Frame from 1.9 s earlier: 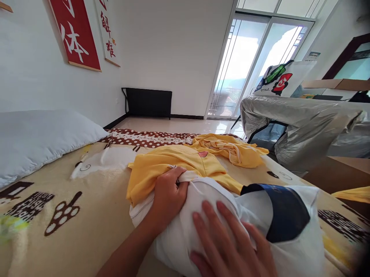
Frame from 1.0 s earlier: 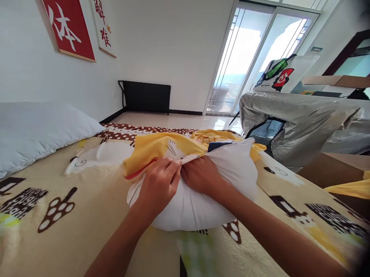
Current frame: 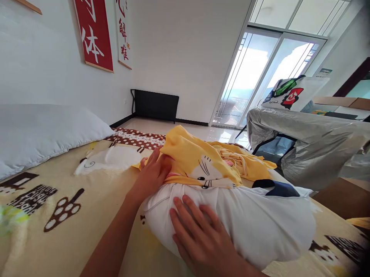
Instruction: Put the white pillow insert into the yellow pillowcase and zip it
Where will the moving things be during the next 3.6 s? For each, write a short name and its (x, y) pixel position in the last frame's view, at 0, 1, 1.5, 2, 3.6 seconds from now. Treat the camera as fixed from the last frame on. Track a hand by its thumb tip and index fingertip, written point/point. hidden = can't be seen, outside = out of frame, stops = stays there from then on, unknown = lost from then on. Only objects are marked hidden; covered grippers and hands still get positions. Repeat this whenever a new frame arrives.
white pillow insert: (231, 219) (233, 227) (233, 213) (250, 200) (188, 121)
yellow bunny pillowcase: (191, 160) (189, 164) (187, 158) (197, 161) (131, 125)
left hand: (169, 166)/(172, 157) (176, 185)/(180, 186) (179, 179)/(175, 179) (202, 198)/(205, 200) (148, 159)/(147, 172)
right hand: (177, 231)/(171, 212) (178, 238)/(177, 213) (175, 203)/(177, 185) (207, 172)/(200, 166) (181, 140)/(178, 122)

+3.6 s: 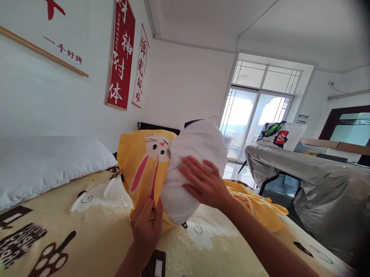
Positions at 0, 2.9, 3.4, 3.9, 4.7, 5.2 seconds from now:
white pillow insert: (194, 165) (209, 244) (217, 247) (226, 255) (253, 257) (256, 256)
yellow bunny pillowcase: (146, 165) (312, 246) (249, 204) (216, 201) (214, 207) (216, 211)
left hand: (157, 199)/(155, 214) (181, 221)/(181, 234) (178, 205)/(174, 213) (174, 217)/(178, 208) (191, 228)/(198, 223) unknown

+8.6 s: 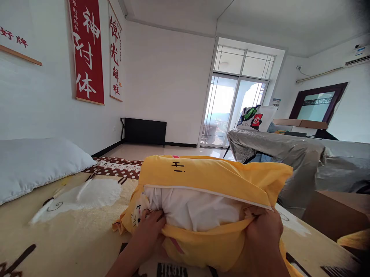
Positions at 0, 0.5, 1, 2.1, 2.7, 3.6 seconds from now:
white pillow insert: (197, 209) (197, 223) (178, 212) (174, 196) (173, 202) (164, 210)
yellow bunny pillowcase: (199, 200) (215, 205) (181, 202) (172, 235) (174, 233) (170, 242)
left hand: (159, 233)/(166, 227) (141, 205)/(144, 215) (133, 204)/(131, 217) (146, 206)/(135, 219) (142, 203)/(132, 215) (126, 196)/(126, 201)

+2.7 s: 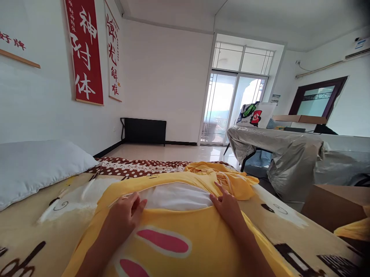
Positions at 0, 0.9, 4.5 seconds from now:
white pillow insert: (175, 199) (167, 206) hidden
yellow bunny pillowcase: (176, 227) (173, 235) outside
left hand: (145, 200)/(136, 211) (130, 193)/(130, 198) outside
right hand: (212, 193)/(214, 182) (189, 223)/(182, 205) (223, 211)/(237, 212)

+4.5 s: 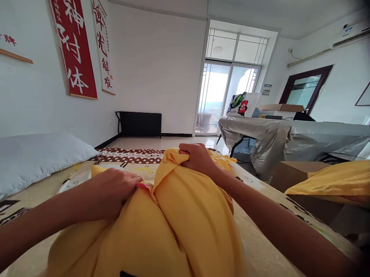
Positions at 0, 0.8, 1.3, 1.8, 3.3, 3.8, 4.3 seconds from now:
white pillow insert: hidden (135, 201) (139, 214) (103, 243) (133, 216) (138, 227) (139, 233)
yellow bunny pillowcase: (156, 227) (141, 171) (139, 181) (136, 201) (138, 179) (141, 185) (141, 189)
left hand: (132, 194)/(128, 199) (80, 139)/(79, 139) (101, 156)/(101, 161) (132, 154)/(133, 158) unknown
right hand: (182, 161)/(188, 159) (214, 144)/(215, 145) (177, 165)/(175, 163) (163, 181)/(163, 184) (216, 145)/(211, 144) (218, 147)/(218, 146) (204, 149)/(203, 147)

